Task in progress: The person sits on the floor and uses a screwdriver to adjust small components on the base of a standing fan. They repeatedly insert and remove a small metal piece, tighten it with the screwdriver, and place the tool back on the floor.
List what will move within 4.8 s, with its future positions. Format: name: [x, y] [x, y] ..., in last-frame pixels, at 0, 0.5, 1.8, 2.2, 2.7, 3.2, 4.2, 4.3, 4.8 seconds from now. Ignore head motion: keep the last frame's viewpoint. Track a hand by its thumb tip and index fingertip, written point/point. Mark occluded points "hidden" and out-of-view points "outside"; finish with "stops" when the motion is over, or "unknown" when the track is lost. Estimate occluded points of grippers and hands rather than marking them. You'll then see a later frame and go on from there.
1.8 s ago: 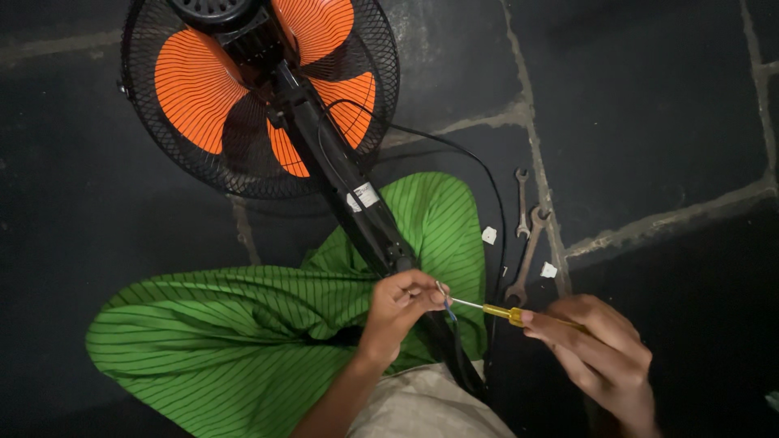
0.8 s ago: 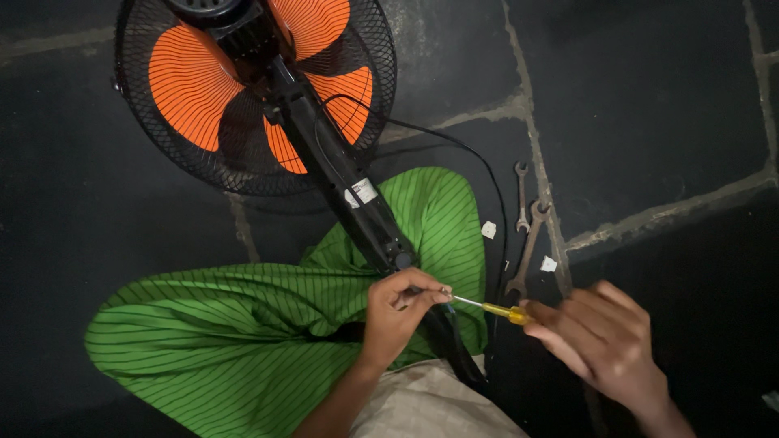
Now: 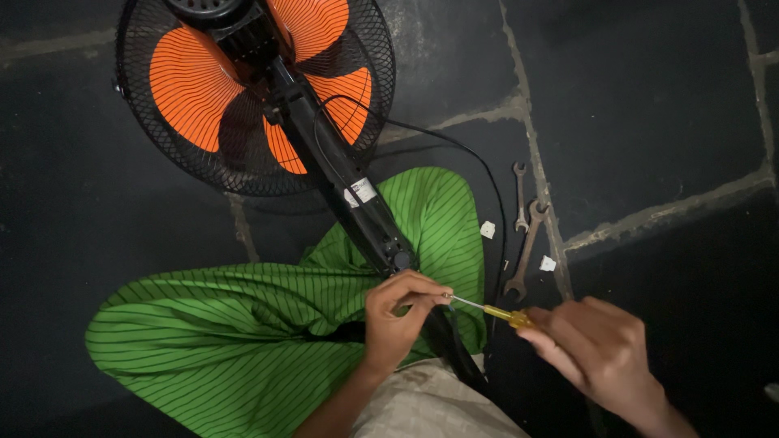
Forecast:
yellow-handled screwdriver: [515, 319] [511, 312] [521, 322] [522, 322] [522, 326] [519, 334] [538, 331] [542, 323] [499, 327]
black power cord with wire ends: [452, 318] [452, 318] [455, 333] [456, 332] [456, 334] [455, 336] [448, 321] stops
left hand: [440, 293]/[443, 290] [444, 296]/[444, 292] [446, 310]/[448, 301] [445, 306]/[447, 299] [446, 308]/[446, 302] [448, 314]/[448, 307] [437, 302]/[441, 288] [434, 299]/[439, 279] [428, 293]/[435, 292]
right hand: [528, 332]/[539, 322] [523, 333]/[535, 320] [532, 340]/[518, 327] [538, 340]/[514, 324] [538, 343]/[513, 324] [537, 343]/[510, 334] [552, 338]/[537, 322] [549, 332]/[537, 314] [470, 354]/[484, 318]

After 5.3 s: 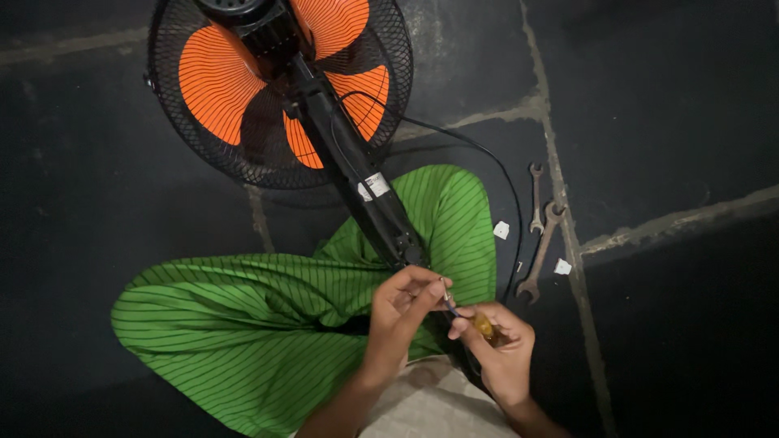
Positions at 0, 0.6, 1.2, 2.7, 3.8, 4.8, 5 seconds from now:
yellow-handled screwdriver: [483, 326] [479, 333] [477, 333] [501, 326] stops
metal plug pin: [444, 291] [445, 292] [441, 287] [447, 295] [446, 297] [449, 305] [451, 307]
left hand: [436, 286]/[443, 285] [435, 281]/[441, 281] [430, 277]/[441, 279] [443, 292]/[445, 287] [440, 296]/[440, 291] [444, 302]/[447, 298] [448, 303]/[447, 301]
right hand: [460, 323]/[460, 314] [460, 326]/[470, 336] [458, 326]/[468, 336] [509, 341]/[510, 320] [518, 342]/[517, 325] [508, 345]/[512, 333] [506, 345]/[510, 331]

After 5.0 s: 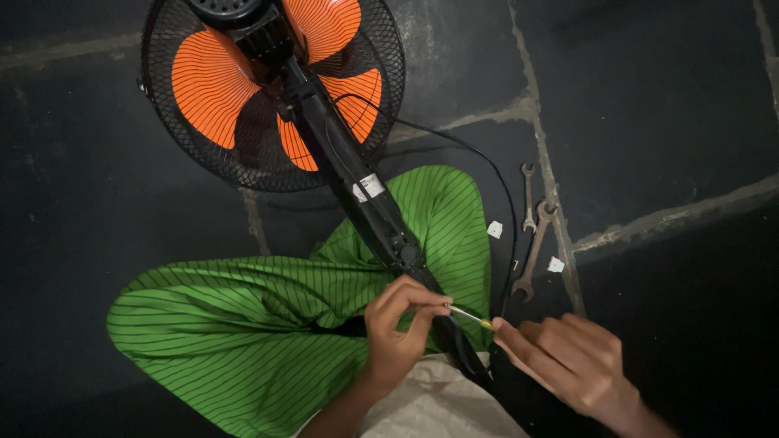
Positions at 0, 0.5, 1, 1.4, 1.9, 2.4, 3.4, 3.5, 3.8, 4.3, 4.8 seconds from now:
yellow-handled screwdriver: [495, 327] [500, 333] [499, 325] [497, 326] [507, 340] [508, 336] [550, 295] [551, 300] [553, 314] stops
black power cord with wire ends: [452, 324] [458, 334] [450, 325] [451, 327] [455, 344] [458, 340] [420, 308] [419, 304] [434, 311] [430, 306] [425, 296]
metal plug pin: [446, 304] [451, 316] [445, 304] [447, 308] [451, 326] [450, 322] [410, 289] [410, 284] [425, 294] [444, 282] [462, 270]
left hand: [443, 300]/[442, 298] [444, 307]/[446, 308] [441, 297]/[442, 295] [442, 301]/[442, 301] [446, 315]/[446, 321] [450, 313]/[447, 317] [399, 281]/[403, 275] [405, 284]/[408, 277] [423, 290]/[425, 286] [416, 292]/[418, 290] [414, 282]/[416, 282]
right hand: [501, 342]/[505, 328] [506, 348]/[504, 327] [500, 340]/[503, 325] [503, 345]/[500, 326] [506, 351]/[506, 336] [515, 349]/[508, 330] [545, 284]/[568, 290] [539, 274]/[543, 272] [457, 294]/[455, 284] [429, 299]/[430, 294] [426, 294]/[424, 292]

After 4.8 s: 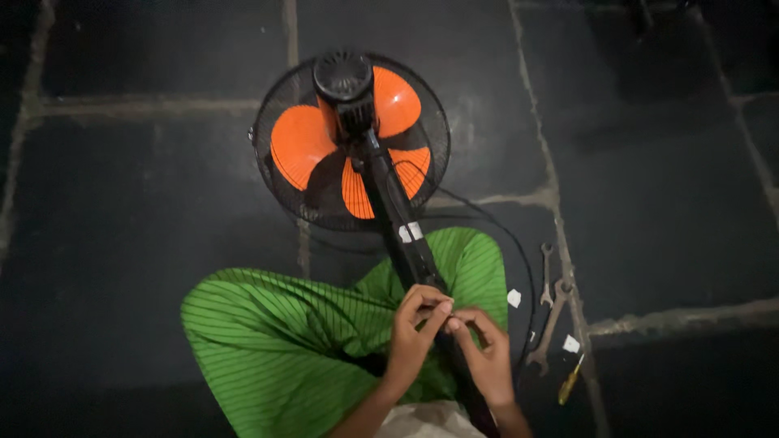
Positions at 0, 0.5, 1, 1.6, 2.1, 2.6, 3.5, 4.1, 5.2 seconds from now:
black power cord with wire ends: [453, 321] [503, 314] [598, 338] [661, 371] [657, 373] [653, 373] [634, 362] [599, 356] [410, 350]
metal plug pin: [488, 300] [505, 293] [590, 318] [653, 347] [647, 352] [643, 352] [624, 342] [597, 337] [411, 317]
left hand: [445, 305]/[447, 306] [487, 301]/[489, 282] [587, 309]/[596, 308] [638, 332]/[650, 338] [637, 335]/[648, 343] [636, 338]/[647, 345] [620, 329]/[626, 334] [595, 355]/[596, 350] [410, 332]/[405, 327]
right hand: [454, 321]/[452, 319] [506, 311]/[499, 309] [587, 343]/[592, 330] [659, 375]/[677, 376] [652, 377]/[668, 377] [641, 378]/[658, 378] [624, 368]/[641, 362] [590, 365]/[599, 358] [523, 347]/[530, 340]

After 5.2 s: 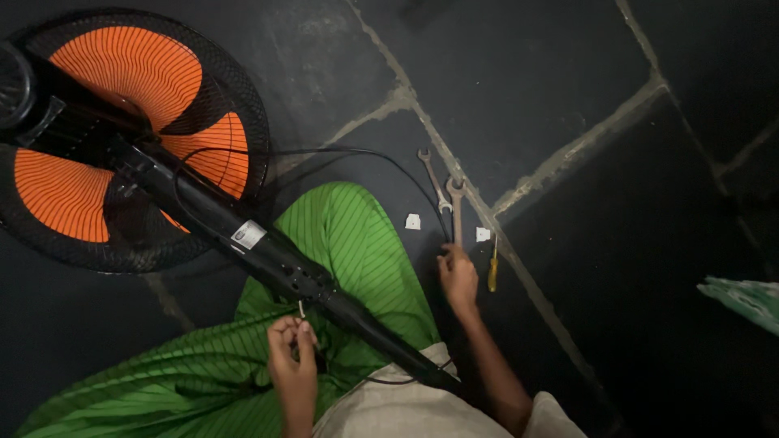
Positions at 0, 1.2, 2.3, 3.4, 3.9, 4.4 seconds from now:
black power cord with wire ends: [315, 343] [353, 359] [346, 364] [348, 364] [349, 360] [326, 362]
metal plug pin: [302, 310] [354, 330] [351, 336] [351, 334] [355, 329] [327, 328]
metal plug pin: hidden [373, 340] [371, 352] [373, 348] [371, 345] [343, 339]
left hand: [306, 326]/[301, 323] [370, 349]/[363, 345] [364, 356]/[361, 354] [362, 355]/[363, 351] [363, 352]/[360, 348] [344, 350]/[338, 346]
right hand: [440, 258]/[444, 248] [384, 343]/[382, 334] [387, 348]/[384, 333] [380, 357]/[383, 338] [382, 352]/[384, 334] [442, 282]/[439, 284]

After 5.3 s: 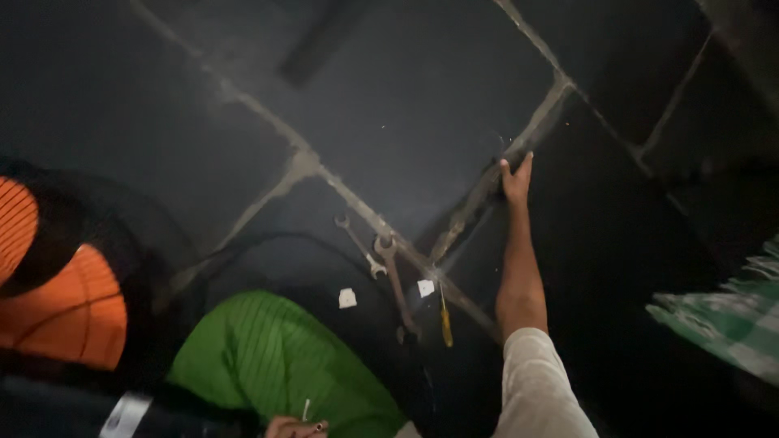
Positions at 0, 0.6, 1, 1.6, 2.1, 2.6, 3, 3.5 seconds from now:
black power cord with wire ends: [303, 423] [318, 395] [304, 398] outside outside outside outside outside
metal plug pin: [306, 409] [324, 372] [306, 374] outside outside outside outside outside
metal plug pin: [323, 426] [339, 387] [323, 388] outside outside outside outside outside
left hand: [321, 407]/[316, 410] [331, 380]/[332, 385] [322, 379]/[317, 383] outside outside outside outside outside
right hand: [494, 134]/[540, 121] [537, 100]/[554, 111] [415, 254]/[415, 249] [362, 345]/[364, 340] outside outside outside outside

